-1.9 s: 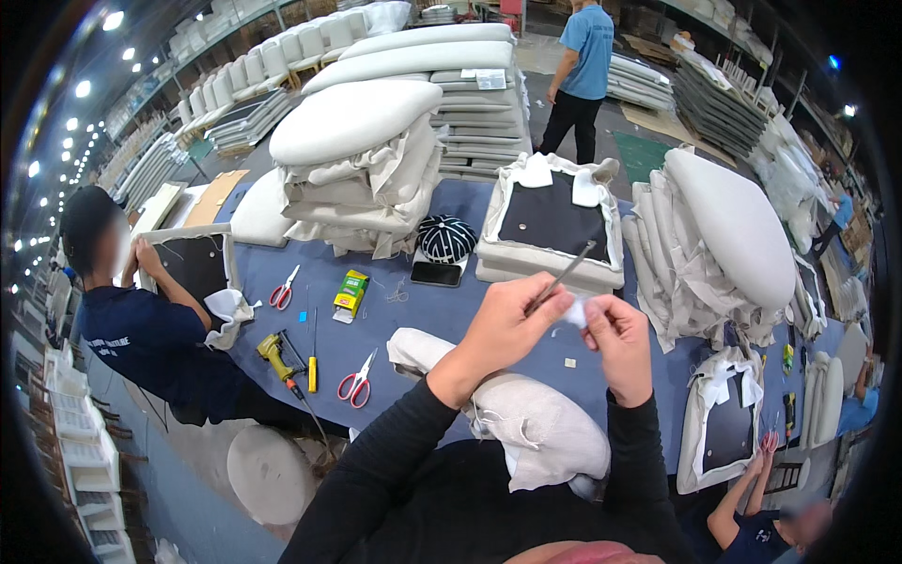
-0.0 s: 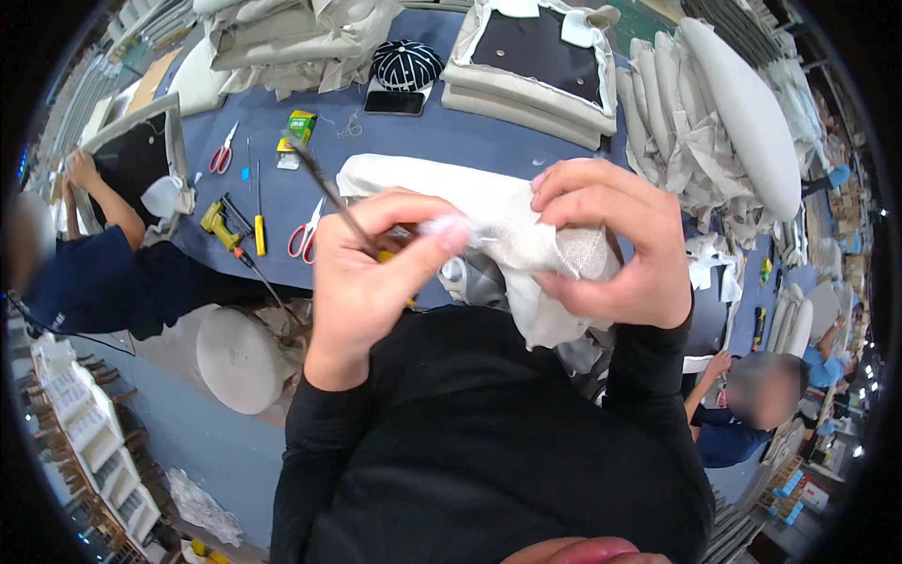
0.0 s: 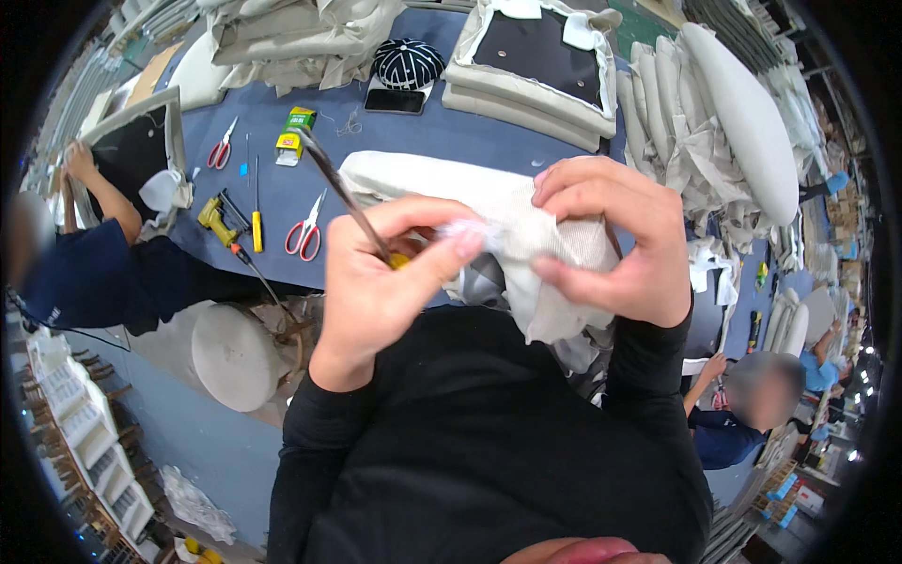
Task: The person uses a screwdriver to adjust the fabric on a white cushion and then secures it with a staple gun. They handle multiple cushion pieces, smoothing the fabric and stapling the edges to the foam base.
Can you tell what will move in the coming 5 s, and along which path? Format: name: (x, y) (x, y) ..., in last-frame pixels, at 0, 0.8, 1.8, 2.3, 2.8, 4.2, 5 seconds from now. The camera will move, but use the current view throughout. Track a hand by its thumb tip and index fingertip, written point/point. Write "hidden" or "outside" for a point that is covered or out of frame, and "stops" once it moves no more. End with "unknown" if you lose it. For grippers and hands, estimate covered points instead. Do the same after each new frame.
white fabric-covered seat cushion: (486, 219) (506, 202) (518, 202) (521, 206) (524, 204) (509, 272) (509, 283)
large yellow-handled screwdriver: (361, 219) (560, 223) (565, 229) (560, 234) (569, 249) (508, 363) (510, 378)
small wad of white stuffing: (472, 233) (607, 197) (617, 202) (619, 207) (626, 212) hidden hidden
left hand: (466, 242)/(469, 222) (532, 261)/(546, 214) (539, 254)/(551, 223) (535, 257)/(546, 234) (542, 270)/(553, 249) (478, 372)/(490, 346) (487, 384)/(487, 367)
right hand: (553, 249)/(558, 206) (611, 168)/(616, 147) (626, 189)/(627, 165) (631, 200)/(629, 181) (635, 205)/(634, 182) (559, 404)/(592, 294) (561, 411)/(605, 325)

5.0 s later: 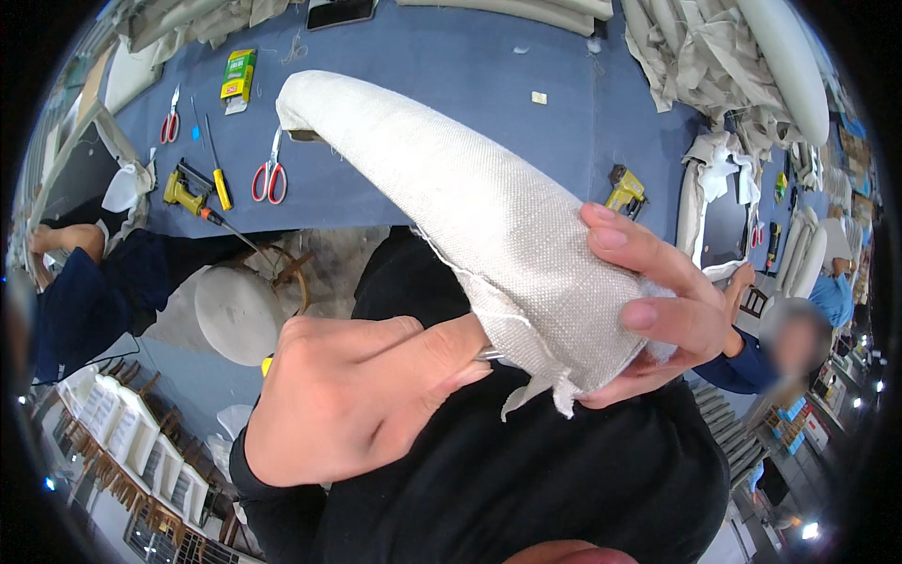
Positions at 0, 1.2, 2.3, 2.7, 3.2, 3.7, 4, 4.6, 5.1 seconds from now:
white fabric-covered seat cushion: (479, 219) (530, 243) (497, 240) (497, 240) (405, 157) (475, 135) (527, 136) (503, 118) (394, 128)
large yellow-handled screwdriver: (488, 355) hidden (606, 39) outside outside outside (770, 238) (580, 237) (563, 174)
small wad of white stuffing: (658, 313) (693, 285) (587, 48) outside (398, 12) outside (748, 114) hidden hidden
left hand: (457, 366)/(456, 342) (308, 408)/(341, 404) (495, 32)/(487, 15) outside (367, 43)/(356, 18) (458, 127)/(466, 71) (485, 16)/(460, 29) (475, 53)/(477, 9) (377, 38)/(365, 18)
right hand: (559, 391)/(622, 295) (614, 345)/(678, 260) (670, 32)/(577, 20) outside outside outside (732, 120)/(757, 82) (508, 230)/(540, 175) (576, 252)/(589, 184)

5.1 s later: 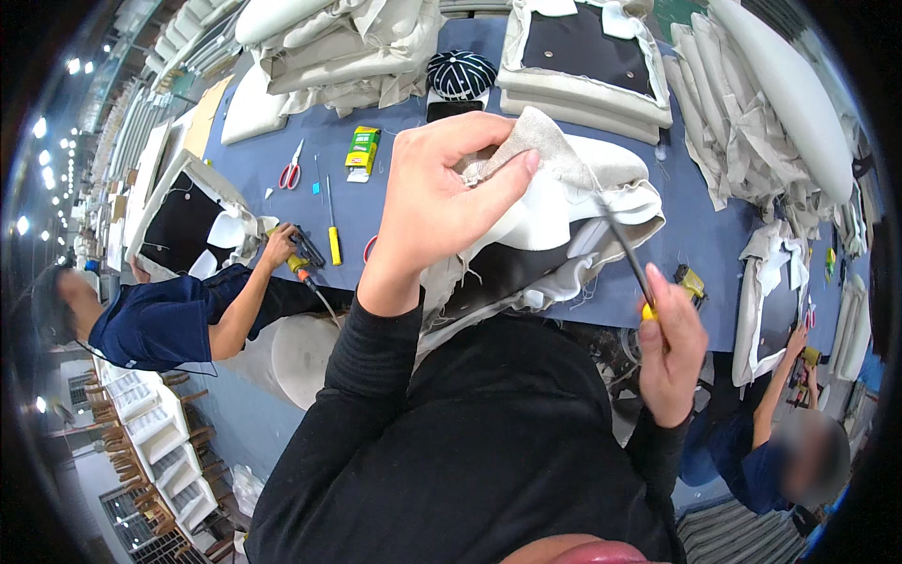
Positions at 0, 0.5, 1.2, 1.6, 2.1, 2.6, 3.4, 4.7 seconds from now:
white fabric-covered seat cushion: (536, 219) (541, 241) (555, 236) (560, 226) (540, 262) (548, 293) (549, 289) (567, 294)
large yellow-handled screwdriver: (631, 261) (599, 269) (601, 277) (601, 262) (635, 320) (656, 348) (663, 351) (705, 360)
left hand: (527, 159)/(517, 143) (520, 176)/(513, 168) (503, 174)/(501, 169) (516, 182)/(512, 174) (494, 348)/(536, 200) (508, 362)/(555, 223) (506, 379)/(560, 229) (539, 377)/(587, 249)
right hand: (639, 318)/(648, 267) (621, 307)/(624, 272) (635, 315)/(640, 287) (633, 298)/(636, 268) (635, 331)/(647, 305) (638, 350)/(653, 322) (648, 362)/(663, 328) (699, 347)/(714, 324)

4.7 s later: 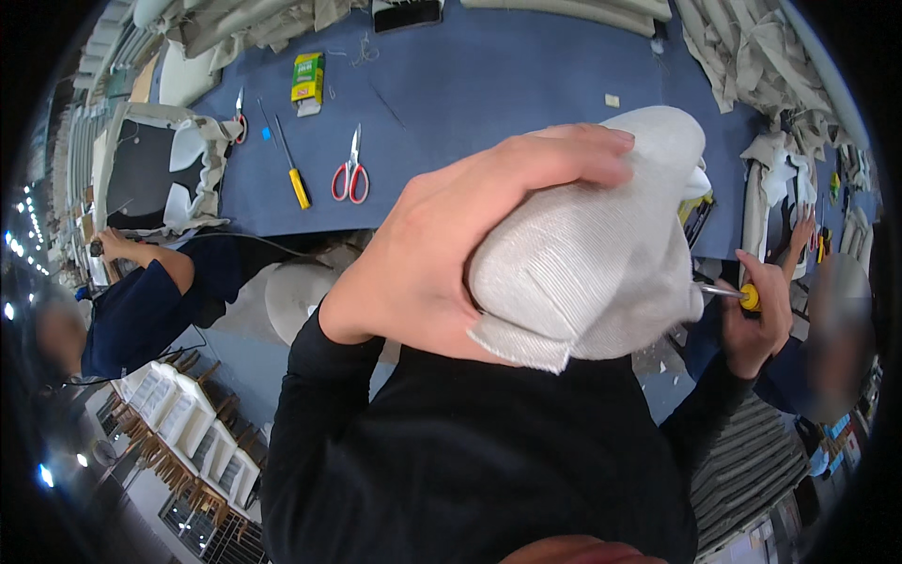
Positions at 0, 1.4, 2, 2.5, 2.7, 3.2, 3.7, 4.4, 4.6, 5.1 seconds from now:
white fabric-covered seat cushion: (592, 247) (604, 205) (541, 200) (593, 168) (563, 219) (552, 202) stops
large yellow-handled screwdriver: (733, 293) (829, 294) (604, 136) (699, 115) (658, 140) (710, 155) (711, 154) (732, 143) (731, 121) (701, 68)
small wad of white stuffing: (657, 47) (657, 47) (657, 47) (657, 47) (657, 47) (657, 47) (657, 47) (676, 44) (696, 26) (643, 89)
left hand: (563, 364)/(621, 190) (607, 244)/(681, 190) (433, 142)/(417, 85) (490, 12)/outside (630, 18)/(638, 5) (629, 51)/(635, 34) (619, 57)/(636, 42) (663, 43)/(669, 43) (689, 24)/(700, 24) (644, 89)/(663, 72)
right hand: (726, 277)/(744, 253) (790, 271)/(782, 253) (593, 156)/(604, 159) (666, 139)/(659, 140) (655, 161)/(652, 163) (708, 177)/(702, 175) (706, 168)/(700, 169) (714, 148)/(710, 150) (709, 127)/(708, 122) (640, 88)/(616, 60)

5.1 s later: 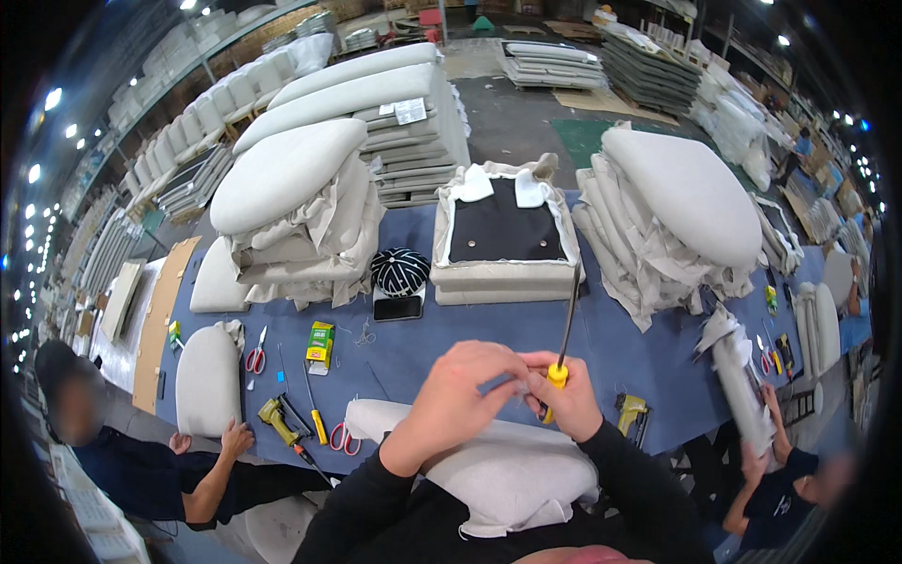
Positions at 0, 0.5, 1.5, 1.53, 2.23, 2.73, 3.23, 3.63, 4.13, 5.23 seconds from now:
white fabric-covered seat cushion: (493, 465) (493, 465) (493, 465) (493, 465) (493, 465) (527, 399) (510, 421) (508, 424) (502, 383) (508, 385)
large yellow-handled screwdriver: (564, 345) (601, 339) (498, 258) (497, 263) (557, 284) (443, 394) (412, 451) (411, 465) (505, 438) (504, 429)
small wad of white stuffing: (519, 381) (555, 340) (568, 342) (571, 340) (590, 283) (494, 401) (453, 446) (451, 458) (536, 444) hidden
left hand: (515, 382)/(522, 371) (474, 388)/(472, 362) (492, 236)/(521, 241) (515, 255)/(534, 258) (581, 273)/(571, 272) (488, 400)/(487, 395) (446, 445)/(446, 441) (445, 457)/(445, 453) (519, 442)/(516, 438) (489, 446)/(490, 436)
right hand: (523, 377)/(513, 361) (568, 342)/(569, 342) (562, 356)/(566, 338) (565, 354)/(569, 337) (578, 443)/(584, 387) (581, 439)/(590, 395) (554, 480)/(555, 449) (550, 484)/(555, 449) (551, 398)/(562, 401) (548, 402)/(556, 391)

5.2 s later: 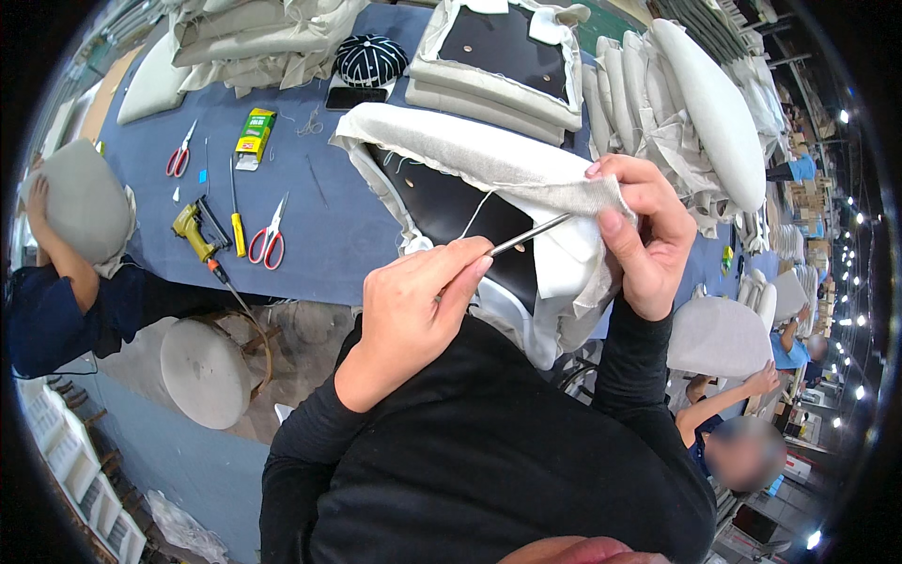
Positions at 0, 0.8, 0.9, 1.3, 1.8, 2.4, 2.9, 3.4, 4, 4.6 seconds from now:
white fabric-covered seat cushion: (482, 204) (496, 231) (496, 230) (501, 236) (490, 235) (489, 226) (489, 230) (485, 232) (490, 232) (481, 248)
large yellow-handled screwdriver: (507, 245) (466, 299) (463, 301) (451, 312) (437, 307) (420, 326) (438, 331) (437, 333) (436, 329) (290, 267)
left hand: (481, 263)/(485, 251) (435, 304)/(445, 285) (432, 307)/(445, 285) (431, 320)/(443, 293) (415, 312)/(419, 285) (404, 336)/(407, 312) (417, 341)/(418, 318) (414, 345)/(415, 325) (416, 339)/(419, 315) (293, 253)/(294, 246)
right hand: (594, 219)/(604, 210) (575, 331)/(594, 253) (572, 337)/(590, 263) (568, 340)/(587, 286) (571, 347)/(591, 286) (568, 327)/(601, 247) (565, 315)/(581, 283) (562, 313)/(576, 285) (561, 304)/(581, 268) (540, 349)/(561, 197)

